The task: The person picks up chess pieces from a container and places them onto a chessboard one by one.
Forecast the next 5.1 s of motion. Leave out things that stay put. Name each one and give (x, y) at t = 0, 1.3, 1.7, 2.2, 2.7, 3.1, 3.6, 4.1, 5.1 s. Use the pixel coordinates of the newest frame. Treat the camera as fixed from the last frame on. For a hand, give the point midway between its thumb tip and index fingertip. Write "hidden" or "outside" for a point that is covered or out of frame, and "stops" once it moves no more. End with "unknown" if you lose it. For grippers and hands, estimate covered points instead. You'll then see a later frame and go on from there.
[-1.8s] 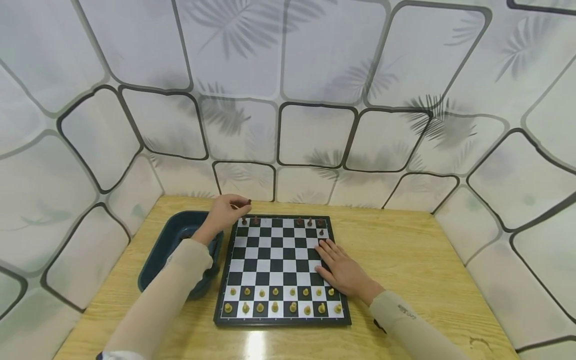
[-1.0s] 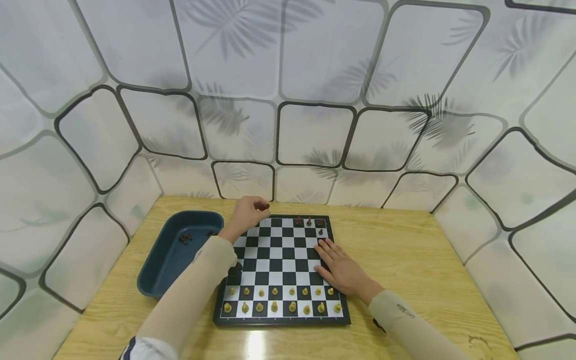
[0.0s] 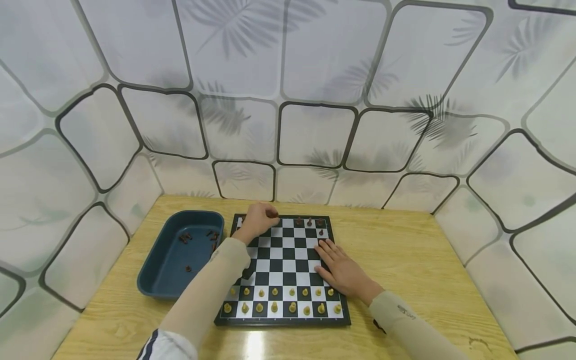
left hand: (279, 217) (282, 220) (281, 221) (281, 221) (276, 208) (251, 199) (223, 204) (212, 217) (210, 231)

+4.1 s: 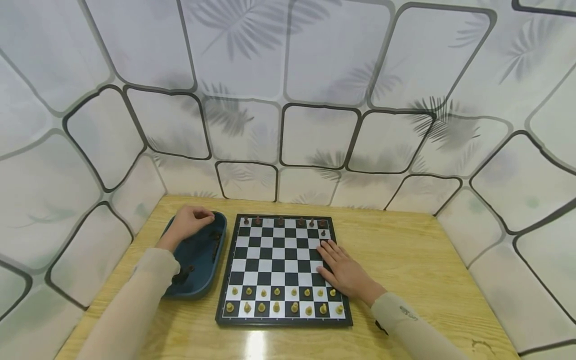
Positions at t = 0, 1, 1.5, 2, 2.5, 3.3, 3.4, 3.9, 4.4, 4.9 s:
dark brown chess pawn: (213, 233) (213, 233) (214, 233) (215, 232) (215, 231) (214, 213) (215, 211) (237, 207) (261, 209) (284, 217)
left hand: (215, 217) (213, 231) (215, 231) (219, 231) (217, 229) (215, 214) (217, 213) (239, 209) (265, 212) (287, 219)

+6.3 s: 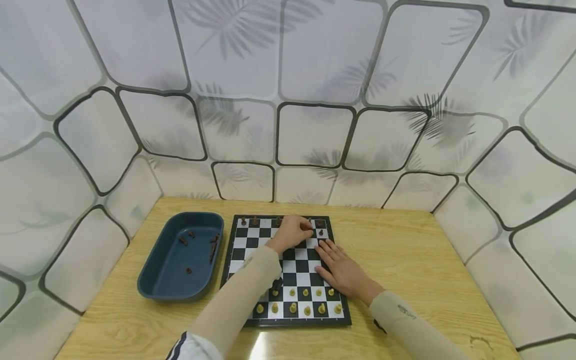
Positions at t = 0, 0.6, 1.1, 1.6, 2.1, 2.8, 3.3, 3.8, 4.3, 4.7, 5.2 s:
left hand: (313, 230) (312, 230) (313, 230) (313, 231) (312, 227) (278, 210) (243, 207) (219, 213) (213, 224) (216, 232) (218, 235)

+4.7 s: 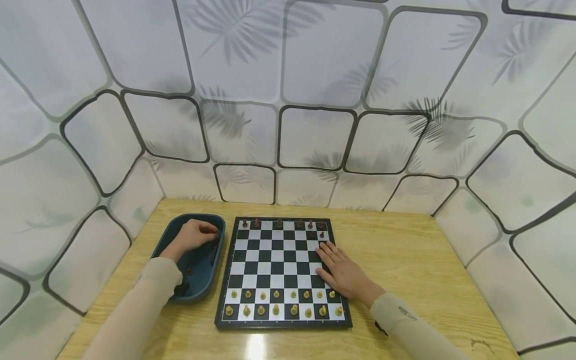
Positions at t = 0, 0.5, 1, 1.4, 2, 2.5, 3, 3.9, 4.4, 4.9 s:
dark brown chess pawn: (214, 242) (214, 242) (215, 239) (216, 237) (214, 231) (213, 233) (212, 233) (211, 228) (210, 226) (215, 219)
left hand: (218, 234) (220, 237) (220, 238) (219, 236) (216, 230) (215, 233) (212, 234) (214, 226) (213, 225) (216, 218)

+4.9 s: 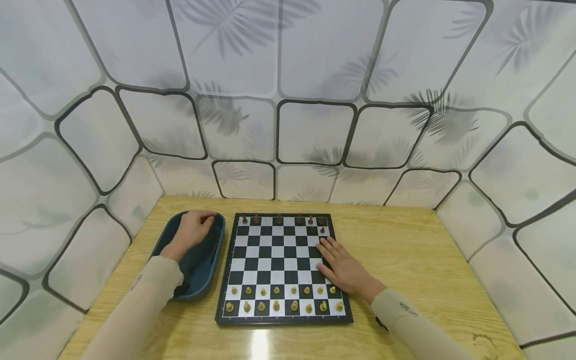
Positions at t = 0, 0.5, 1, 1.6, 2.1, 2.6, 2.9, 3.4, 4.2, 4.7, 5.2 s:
dark brown chess pawn: (214, 216) (229, 209) (259, 209) (283, 213) (296, 221) (301, 226) stops
left hand: (215, 215) (231, 209) (263, 210) (286, 215) (298, 222) (303, 227) (304, 228) (302, 229) (301, 223) (280, 210) (247, 205)

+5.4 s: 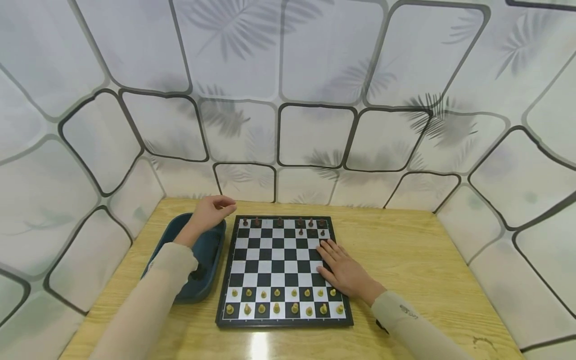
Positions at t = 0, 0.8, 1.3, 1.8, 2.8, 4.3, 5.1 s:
dark brown chess pawn: (218, 237) (218, 237) (218, 237) (218, 237) (217, 238) (215, 217) (256, 211)
left hand: (236, 206) (215, 225) (216, 234) (218, 237) (220, 238) (217, 219) (259, 213)

